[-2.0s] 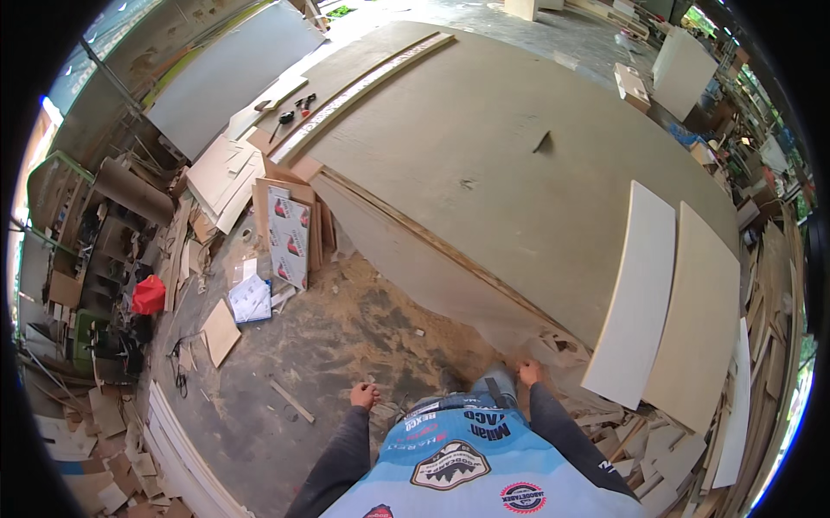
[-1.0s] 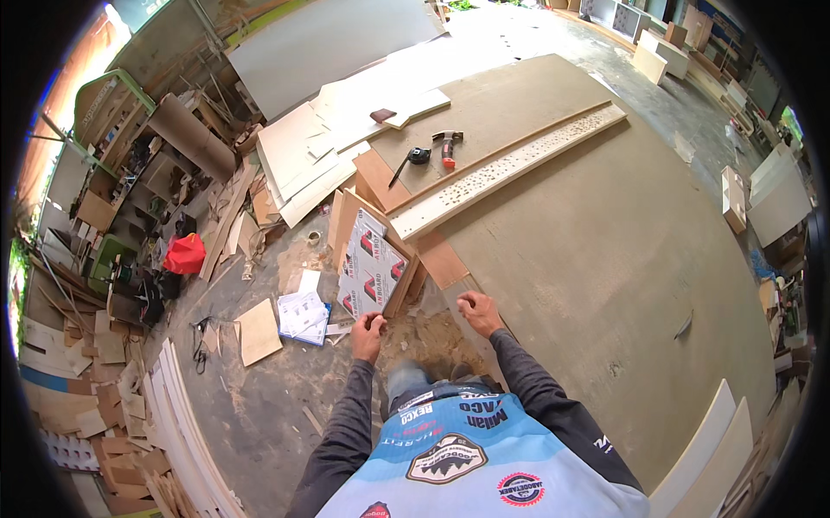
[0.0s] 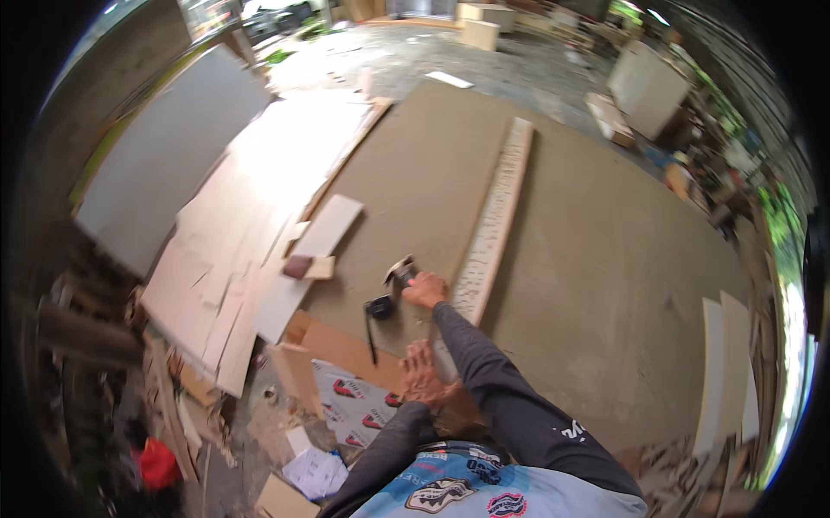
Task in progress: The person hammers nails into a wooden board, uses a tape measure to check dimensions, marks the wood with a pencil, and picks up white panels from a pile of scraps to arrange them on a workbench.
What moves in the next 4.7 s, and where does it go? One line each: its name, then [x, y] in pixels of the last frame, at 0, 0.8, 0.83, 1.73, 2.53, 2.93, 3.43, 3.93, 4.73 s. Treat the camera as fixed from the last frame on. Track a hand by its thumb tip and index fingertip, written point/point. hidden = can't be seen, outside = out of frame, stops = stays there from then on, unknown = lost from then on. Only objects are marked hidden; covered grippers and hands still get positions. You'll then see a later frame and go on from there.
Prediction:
long wooden T-shaped saw fence with nail holes: [490, 240] [476, 259] [475, 259] [483, 288] [476, 283] [474, 279] [469, 276] [465, 299] [474, 309]
claw hammer with red and black handle: [407, 278] [503, 395] [504, 395] [533, 397] [496, 383] [487, 379] [458, 375] [508, 335] [503, 317]
left hand: [458, 380]/[422, 342] [446, 378]/[415, 335] [446, 378]/[415, 335] [447, 389]/[445, 366] [441, 398]/[438, 380] [431, 392]/[432, 383] [420, 392]/[429, 382] [391, 420]/[398, 398] [367, 438]/[375, 407]
right hand: [409, 288]/[419, 285] [481, 405]/[487, 407] [482, 406]/[488, 408] [515, 397]/[506, 399] [494, 373]/[482, 379] [484, 370]/[471, 378] [459, 367]/[454, 378] [510, 329]/[496, 331] [503, 308]/[488, 315]

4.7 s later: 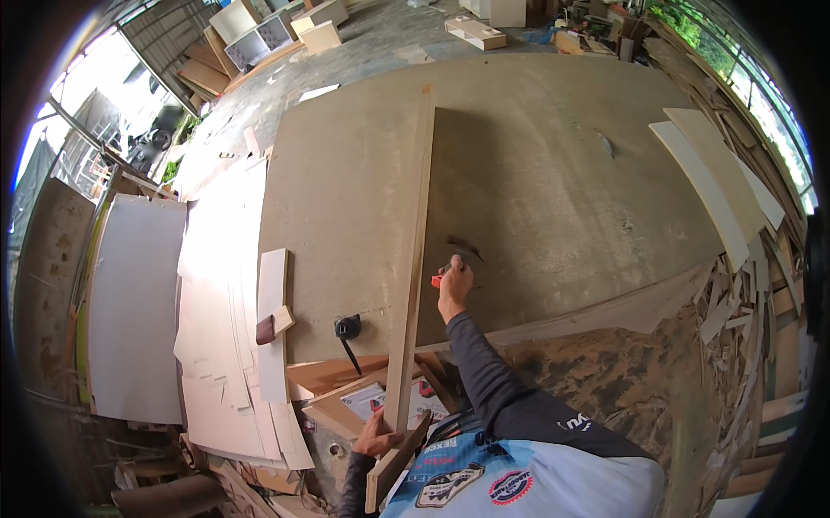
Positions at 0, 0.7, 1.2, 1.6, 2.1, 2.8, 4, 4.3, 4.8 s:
long wooden T-shaped saw fence with nail holes: [414, 272] [427, 300] [422, 298] [407, 301] [404, 284] [498, 225] [492, 213] [496, 217] [473, 212]
claw hammer with red and black handle: [454, 262] [497, 230] [459, 224] [448, 223] [465, 248] [649, 316] [574, 326] [581, 334] [563, 329]
left hand: [401, 436]/[395, 405] [382, 492]/[374, 466] [375, 491]/[368, 466] [372, 492]/[364, 467] [382, 454]/[374, 427] [537, 339]/[512, 299] [531, 340]/[490, 313] [533, 340]/[495, 313] [497, 346]/[485, 322]
right hand: [452, 254]/[445, 268] [496, 223]/[487, 231] [464, 218]/[462, 229] [452, 213]/[449, 226] [463, 241]/[463, 252] [647, 314]/[643, 321] [569, 333]/[580, 325] [576, 343]/[584, 336] [570, 330]/[553, 337]

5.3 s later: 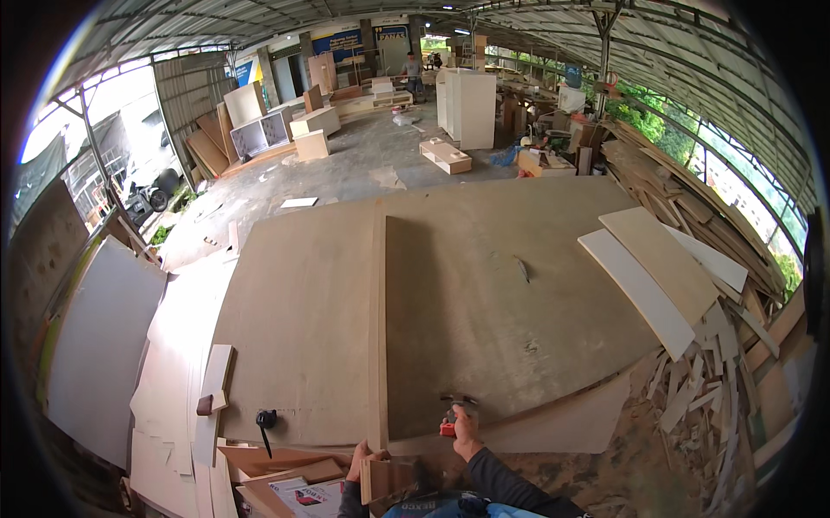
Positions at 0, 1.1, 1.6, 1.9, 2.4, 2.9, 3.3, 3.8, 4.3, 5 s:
long wooden T-shaped saw fence with nail holes: [377, 347] [382, 342] [385, 342] [385, 341] [379, 340] [375, 330] [374, 337] [376, 337] [373, 336] [381, 340]
claw hammer with red and black handle: [453, 413] [443, 423] [433, 426] [449, 403] [415, 357] [409, 368] [420, 385] [421, 386] [418, 385] [411, 362]
left hand: [387, 455]/[383, 444] [405, 453]/[400, 445] [402, 458]/[398, 449] [402, 459]/[399, 450] [399, 457]/[398, 448] [402, 452]/[399, 442] stops
right hand: [454, 406]/[448, 412] [441, 417]/[437, 425] [436, 420]/[432, 431] [452, 399]/[445, 411] [412, 354]/[410, 368] [413, 366]/[411, 379] [422, 384]/[420, 397] [419, 387]/[416, 394] [413, 387]/[412, 394] [410, 364]/[408, 375]

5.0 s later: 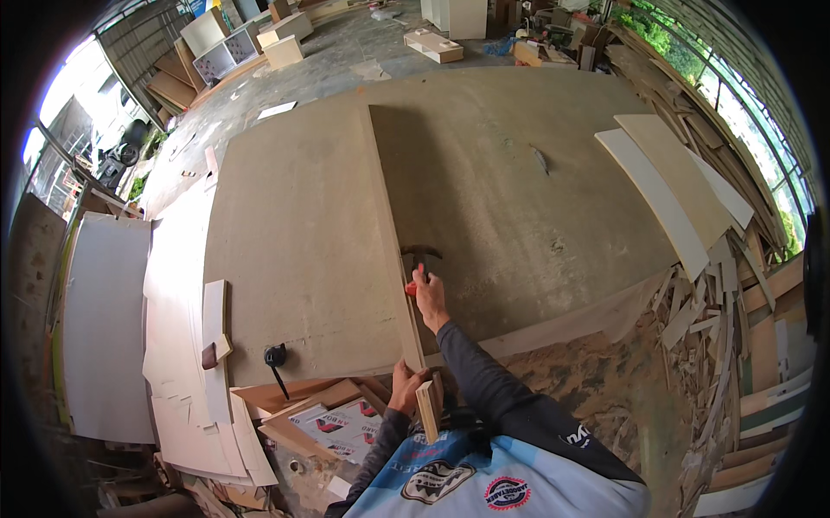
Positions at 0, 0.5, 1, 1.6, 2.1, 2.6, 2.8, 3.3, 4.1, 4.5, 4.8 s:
long wooden T-shaped saw fence with nail holes: [392, 253] [374, 255] [371, 247] [389, 236] [399, 239] [397, 231] stops
claw hammer with red and black handle: [418, 267] [401, 259] [421, 278] [526, 301] [547, 311] [542, 305] stops
left hand: [426, 370]/[420, 357] [414, 373]/[410, 364] [412, 370]/[409, 360] [446, 360]/[412, 326] [459, 354]/[431, 323] [460, 349]/[430, 322] [455, 342]/[425, 318] [388, 170]/[335, 114] [451, 329]/[405, 307] [449, 330]/[405, 306] [424, 319]/[385, 308]
right hand: [418, 270]/[416, 282] [404, 262]/[407, 276] [422, 275]/[422, 285] [527, 304]/[526, 314] [552, 320]/[549, 328] [547, 315]/[544, 319] [543, 311]/[540, 315] [533, 305]/[532, 307] [532, 312]/[531, 316] stops

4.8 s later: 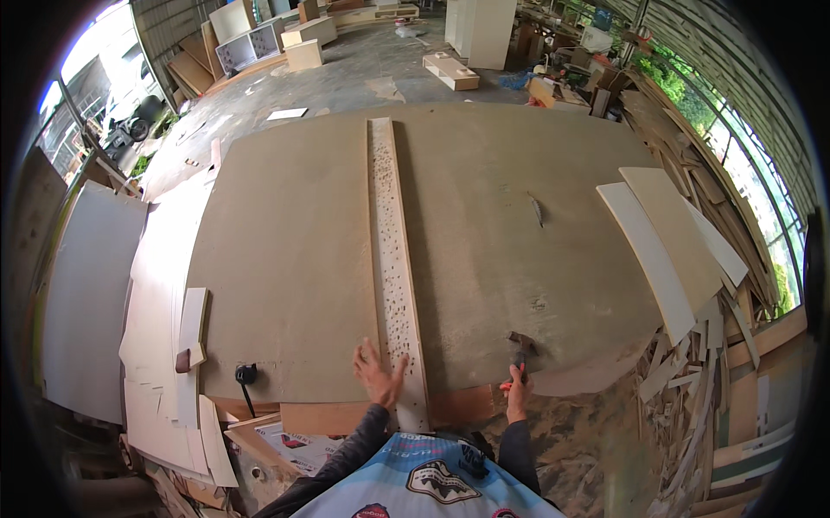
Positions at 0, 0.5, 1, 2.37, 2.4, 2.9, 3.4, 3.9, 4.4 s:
long wooden T-shaped saw fence with nail holes: [392, 265] [392, 265] [392, 265] [392, 265] [392, 265] [392, 265] [392, 265] [375, 228] [372, 232]
claw hammer with red and black handle: [519, 357] [521, 353] [528, 336] [521, 348] stops
black tape measure with wrist strap: [246, 374] [243, 376] [246, 362] [570, 298] [570, 292] [584, 211] [575, 208] stops
left hand: [400, 359]/[364, 342] [265, 378]/[237, 368] [256, 357]/[242, 359] [535, 315]/[535, 303] [529, 308]/[529, 298] [391, 247]/[392, 243] [380, 244]/[374, 232] [398, 364]/[347, 347] [387, 370]/[344, 350]
right hand: [513, 365]/[511, 370] [516, 360]/[525, 371] [526, 344]/[539, 337] [542, 319]/[546, 302] [544, 312]/[547, 296] [569, 231]/[569, 222] [562, 226]/[560, 223] stops

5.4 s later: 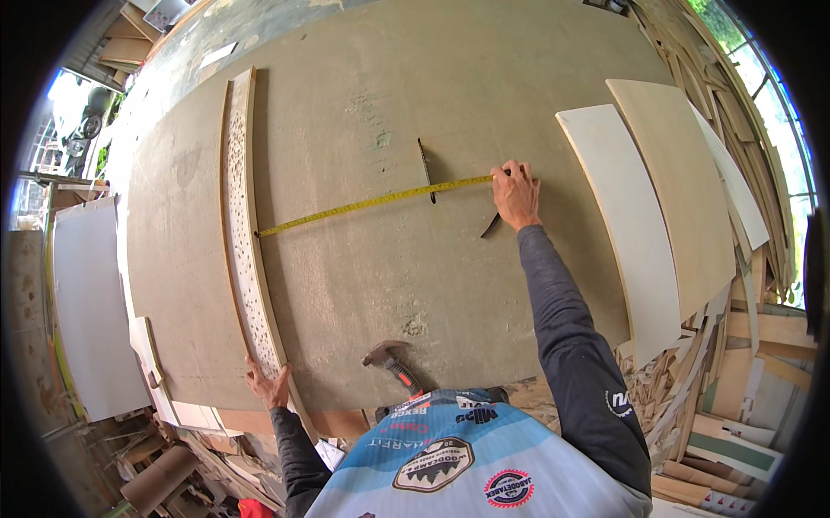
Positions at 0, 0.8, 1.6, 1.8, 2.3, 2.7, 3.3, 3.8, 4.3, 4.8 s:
long wooden T-shaped saw fence with nail holes: [243, 231] [240, 228] [240, 231] [240, 231] [239, 232] [240, 232] [244, 234] [256, 224] [259, 238] [260, 242]
black tape measure with wrist strap: [506, 175] hidden [504, 176] [505, 176] [504, 175] [504, 177] [503, 177] [530, 278] [499, 332] [341, 388]
left hand: [287, 368]/[244, 357] [286, 369]/[244, 356] [287, 368]/[244, 356] [287, 368]/[244, 356] [286, 368]/[244, 357] [286, 368]/[244, 357] [289, 365]/[246, 352] [296, 354]/[251, 348] [298, 350]/[254, 344] [299, 344]/[253, 340]

